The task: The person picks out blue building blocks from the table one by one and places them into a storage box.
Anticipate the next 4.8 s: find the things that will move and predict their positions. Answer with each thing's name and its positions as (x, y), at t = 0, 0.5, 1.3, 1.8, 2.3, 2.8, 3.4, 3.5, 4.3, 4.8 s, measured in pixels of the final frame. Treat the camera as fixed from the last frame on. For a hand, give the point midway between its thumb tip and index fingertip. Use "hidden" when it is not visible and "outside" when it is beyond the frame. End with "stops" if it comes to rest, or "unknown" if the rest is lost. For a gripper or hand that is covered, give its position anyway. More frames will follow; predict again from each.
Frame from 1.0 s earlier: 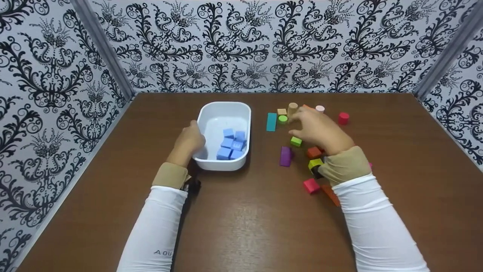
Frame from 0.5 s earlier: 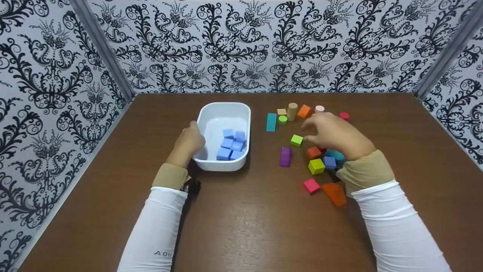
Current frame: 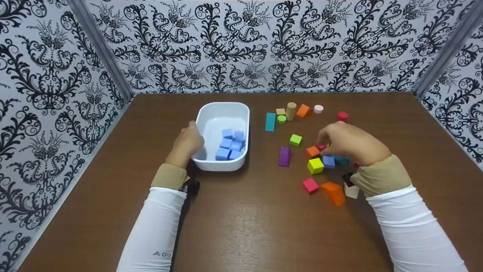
light blue cube block: (328, 162) (328, 162) (325, 160) (330, 156) (326, 147) (301, 139) (268, 134) (262, 134) (233, 138) (228, 144)
right hand: (321, 153) (330, 163) (327, 166) (334, 161) (325, 152) (300, 142) (267, 136) (261, 136) (228, 141) (224, 149)

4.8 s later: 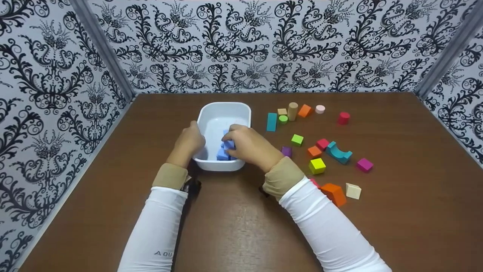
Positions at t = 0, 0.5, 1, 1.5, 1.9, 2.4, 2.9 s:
right hand: (225, 149) (226, 148) (226, 148) (230, 140) (247, 128) (282, 120) (310, 117)

